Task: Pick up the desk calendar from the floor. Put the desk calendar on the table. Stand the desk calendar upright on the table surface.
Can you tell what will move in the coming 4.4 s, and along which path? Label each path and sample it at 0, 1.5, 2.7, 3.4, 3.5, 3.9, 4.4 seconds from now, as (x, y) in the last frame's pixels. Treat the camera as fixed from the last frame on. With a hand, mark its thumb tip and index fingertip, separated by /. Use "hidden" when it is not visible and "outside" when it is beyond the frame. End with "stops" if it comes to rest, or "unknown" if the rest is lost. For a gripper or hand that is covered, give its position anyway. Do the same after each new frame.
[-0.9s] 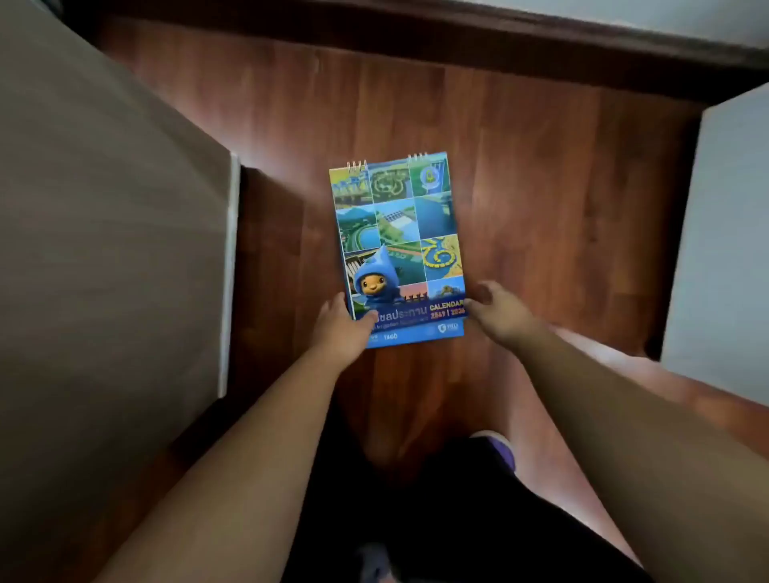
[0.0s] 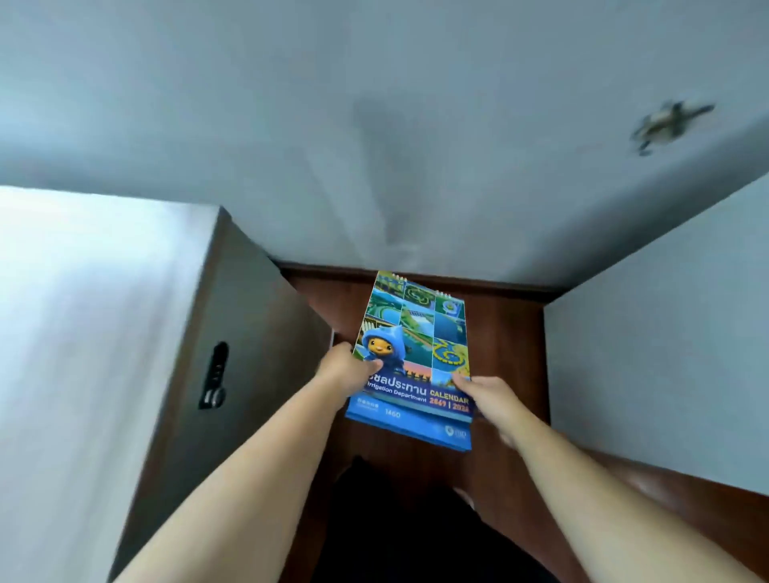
right hand: (450, 380)/(447, 399) outside unknown

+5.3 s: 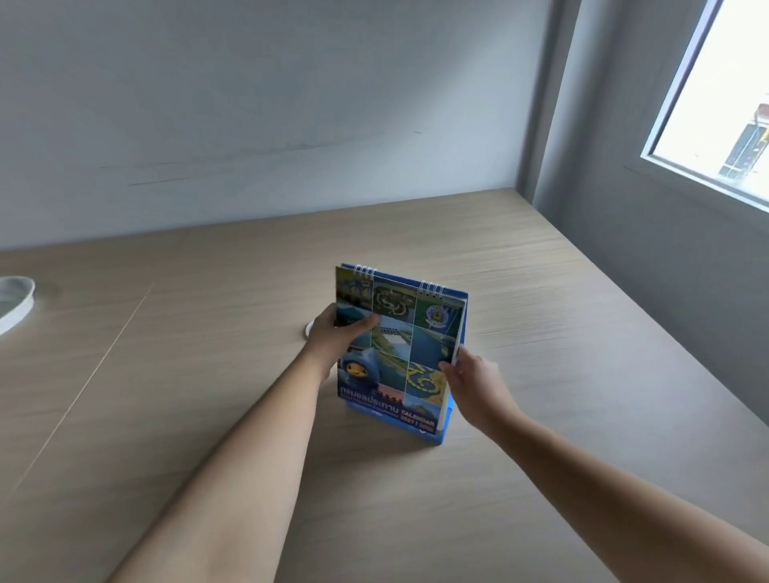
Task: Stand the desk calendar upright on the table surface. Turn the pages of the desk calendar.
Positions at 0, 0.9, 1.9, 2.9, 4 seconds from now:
left hand: (378, 318)/(364, 310) (343, 331)/(324, 320) (315, 306)/(333, 307) (336, 315)/(335, 309) (335, 309)/(338, 300)
right hand: (444, 360)/(443, 364) (432, 366)/(441, 332) (471, 238)/(448, 243) (430, 365)/(455, 313) (421, 263)/(417, 249)

